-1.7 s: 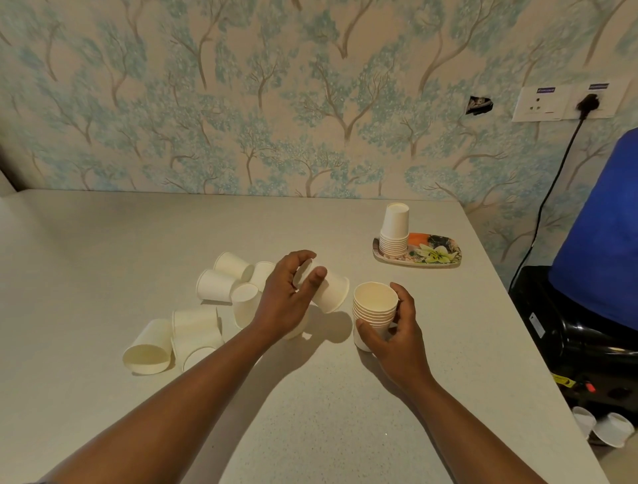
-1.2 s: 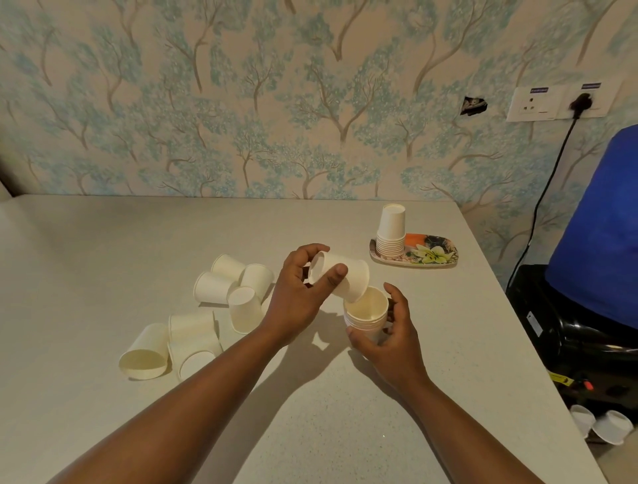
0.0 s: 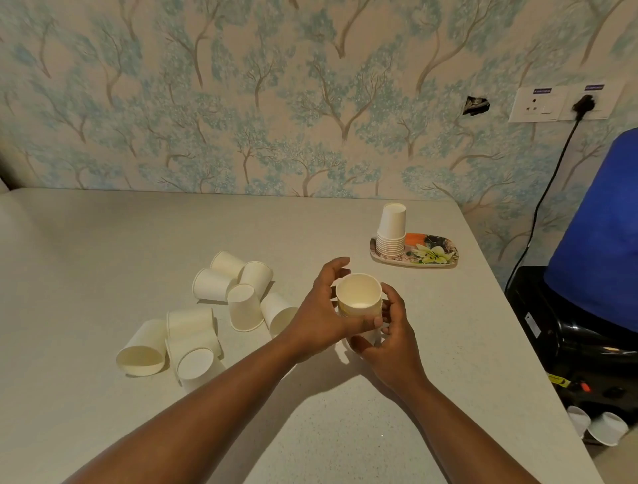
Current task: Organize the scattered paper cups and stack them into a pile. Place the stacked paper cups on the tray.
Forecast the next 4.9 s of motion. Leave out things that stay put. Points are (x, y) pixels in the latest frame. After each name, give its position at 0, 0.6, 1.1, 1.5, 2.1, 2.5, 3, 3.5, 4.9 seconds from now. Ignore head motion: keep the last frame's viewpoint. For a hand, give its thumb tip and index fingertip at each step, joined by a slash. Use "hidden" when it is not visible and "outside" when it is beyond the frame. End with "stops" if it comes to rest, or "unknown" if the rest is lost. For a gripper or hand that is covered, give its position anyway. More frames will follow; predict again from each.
stack of white paper cups: (363, 331) (360, 313) (360, 312) (360, 319) (353, 312) (374, 300) (413, 276) (434, 227) (423, 235)
white paper cup: (278, 313) (287, 317) (309, 270) (350, 293) hidden hidden hidden hidden hidden
left hand: (382, 319)/(352, 262) (308, 299)/(310, 274) (294, 260)/(306, 249) (334, 279)/(358, 271) (332, 303)/(344, 289) (366, 303)/(371, 299) (382, 287)/(379, 279) (392, 276)/(387, 256) (315, 314)/(320, 299)
right hand: (345, 336)/(377, 285) (347, 334)/(380, 284) (346, 333)/(372, 290) (343, 335)/(367, 292) (343, 341)/(367, 293) (391, 304)/(401, 292) (382, 290)/(445, 265) (411, 248)/(459, 208) (352, 310)/(350, 313)

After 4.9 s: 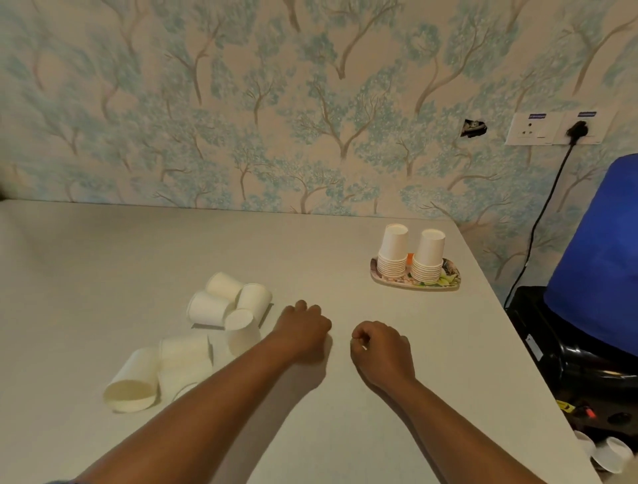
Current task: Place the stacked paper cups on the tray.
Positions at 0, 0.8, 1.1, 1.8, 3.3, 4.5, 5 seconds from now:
white paper cup: (241, 331) (291, 361) (310, 364) (323, 358) hidden hidden hidden
white paper cup: (186, 392) (186, 392) (186, 392) (271, 398) hidden hidden hidden
white paper cup: (253, 300) (253, 300) (253, 300) (253, 300) (254, 302) (287, 301) (312, 346)
stack of white paper cups: hidden hidden hidden hidden (306, 370) (314, 357) (313, 367)
left hand: (317, 342)/(322, 325) (307, 363)/(300, 326) (262, 414)/(273, 345) (271, 398)/(275, 354) (258, 343)/(247, 301) (278, 316)/(278, 287) (315, 345)/(320, 314)
right hand: (355, 337)/(353, 340) (280, 382)/(310, 320) (288, 377)/(314, 324) (302, 360)/(329, 323) (281, 391)/(309, 330) (288, 376)/(317, 334) (285, 381)/(326, 317)

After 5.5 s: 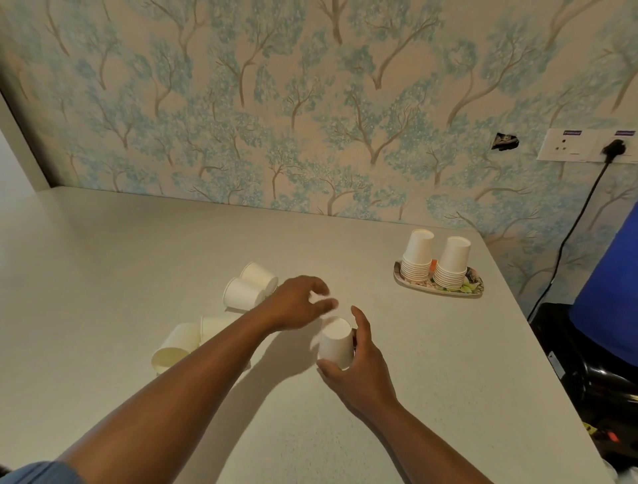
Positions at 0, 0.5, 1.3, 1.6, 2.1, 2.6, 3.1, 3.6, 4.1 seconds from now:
white paper cup: (259, 276) (265, 277) (322, 265) (334, 310) (339, 338) hidden hidden hidden hidden
white paper cup: (243, 294) (242, 290) (291, 288) (292, 321) (294, 345) (336, 312) (338, 338) hidden hidden
white paper cup: (217, 327) (217, 327) (217, 327) (217, 327) (217, 327) (217, 327) (217, 327) (217, 327) (231, 349)
white paper cup: (229, 359) (229, 359) (229, 359) (229, 359) (229, 359) (229, 359) (229, 359) (229, 359) (218, 374)
left hand: (337, 301)/(328, 290) (281, 292)/(251, 258) (319, 263)/(314, 260) (323, 300)/(323, 304) (332, 331)/(319, 332) (354, 276)/(347, 293) (355, 299)/(348, 314) (251, 344)/(254, 307) (232, 395)/(254, 327)

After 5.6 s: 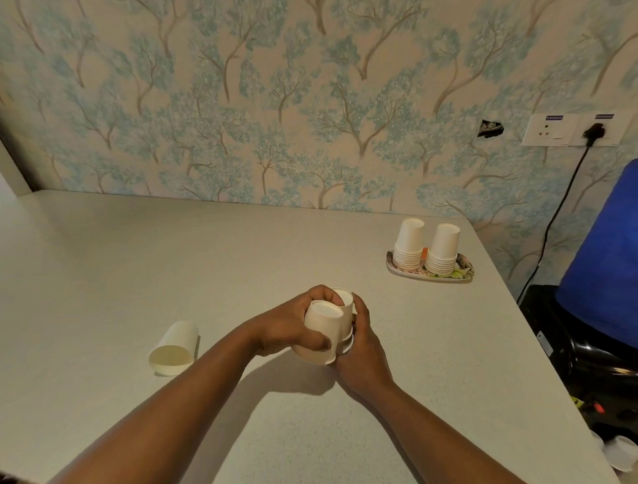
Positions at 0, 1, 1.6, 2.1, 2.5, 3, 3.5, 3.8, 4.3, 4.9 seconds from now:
white paper cup: (319, 332) (327, 308) hidden hidden hidden hidden hidden hidden hidden hidden
white paper cup: (174, 348) (174, 348) (174, 348) (196, 355) (272, 279) (320, 322) hidden hidden hidden hidden
stack of white paper cups: (344, 339) (331, 337) (329, 325) (329, 325) (328, 325) (330, 339) (330, 320) (343, 304) (397, 292) (437, 299)
left hand: (330, 344)/(340, 305) (352, 311)/(335, 284) (311, 288)/(297, 296) (219, 340)/(217, 321) (304, 257)/(288, 238) (342, 329)/(335, 290) (350, 349)/(334, 296) (357, 323)/(341, 289) (414, 309)/(395, 282) (435, 268)/(400, 254)
right hand: (310, 343)/(347, 294) (309, 348)/(345, 298) (313, 347)/(344, 299) (313, 347)/(343, 300) (313, 347)/(344, 300) (309, 349)/(347, 297) (316, 360)/(353, 293) (330, 331)/(374, 289) (388, 320)/(427, 279) (426, 318)/(447, 283)

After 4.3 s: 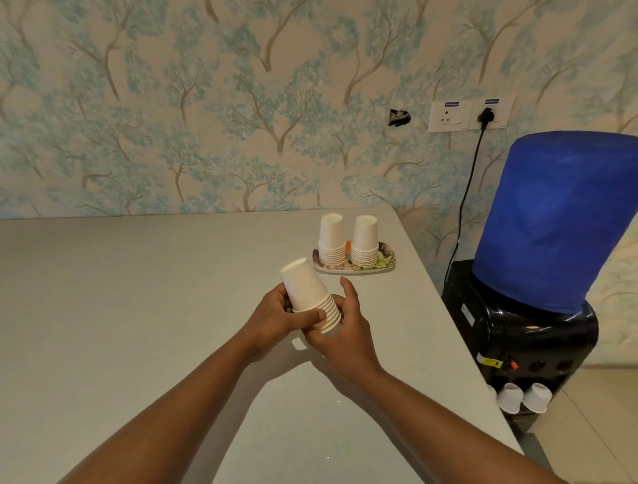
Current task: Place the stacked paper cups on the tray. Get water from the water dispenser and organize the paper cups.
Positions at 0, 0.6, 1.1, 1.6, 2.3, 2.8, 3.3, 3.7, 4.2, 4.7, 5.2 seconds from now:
stack of white paper cups: (310, 295) (354, 295) (380, 198) (366, 229) hidden hidden hidden hidden hidden hidden hidden
short stack of white paper cups: hidden (313, 253) (320, 201) (333, 228) hidden hidden hidden hidden hidden hidden hidden
white paper cup: (490, 395) (490, 395) (490, 395) (490, 395) (490, 395) (490, 395) (490, 395) (490, 395) (495, 395) (510, 413) (530, 426)
white paper cup: (537, 397) (537, 397) (537, 397) (537, 397) (537, 397) (537, 397) (537, 397) (537, 397) (536, 399) (552, 411) (542, 420)
left hand: (326, 312)/(310, 284) (342, 267)/(312, 255) (341, 219)/(316, 199) (349, 244)/(328, 226) (356, 287)/(342, 265) (470, 330)/(484, 323) (527, 387)/(524, 376) (518, 409)/(497, 382) (489, 408)/(486, 388) (518, 423)/(491, 390) (530, 416)/(522, 417)
right hand: (302, 327)/(341, 277) (344, 317)/(364, 277) (365, 214)/(387, 197) (354, 246)/(377, 223) (383, 280)/(411, 247) (490, 320)/(482, 318) (563, 390)/(557, 390) (543, 405)/(541, 383) (545, 410)/(540, 394) (550, 410)/(549, 402) (545, 408)/(542, 415)

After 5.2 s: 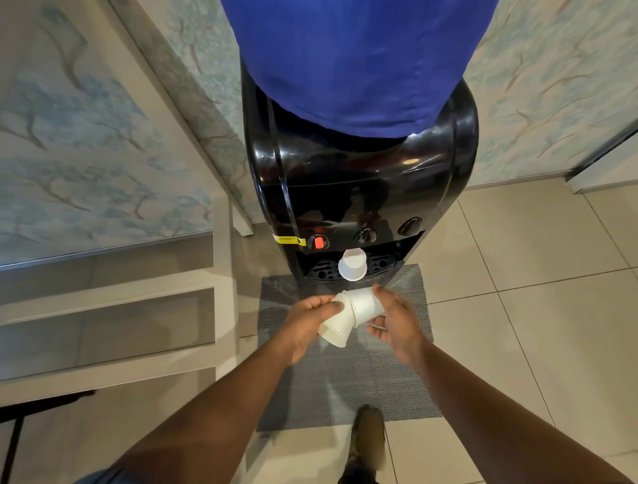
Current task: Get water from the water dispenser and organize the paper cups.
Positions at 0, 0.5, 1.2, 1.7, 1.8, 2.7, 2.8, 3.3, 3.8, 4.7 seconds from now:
white paper cup: (337, 321) (328, 322) (306, 308) (301, 303) (300, 303) (205, 215) (91, 180) hidden hidden outside
white paper cup: (353, 263) (353, 263) (352, 264) (350, 267) (349, 271) (198, 217) (39, 179) hidden hidden outside
white paper cup: (364, 304) (339, 319) (313, 305) (307, 300) (306, 299) hidden hidden hidden hidden hidden
left hand: (342, 307)/(340, 302) (302, 287)/(330, 306) (292, 290)/(299, 298) (285, 285)/(292, 293) (283, 284)/(290, 293) (86, 159)/(174, 199) outside/(5, 153) unknown
right hand: (373, 288)/(368, 296) (344, 310)/(345, 314) (345, 269)/(359, 256) (346, 265)/(357, 258) (352, 261)/(360, 260) (200, 181)/(219, 195) outside/(77, 132) unknown

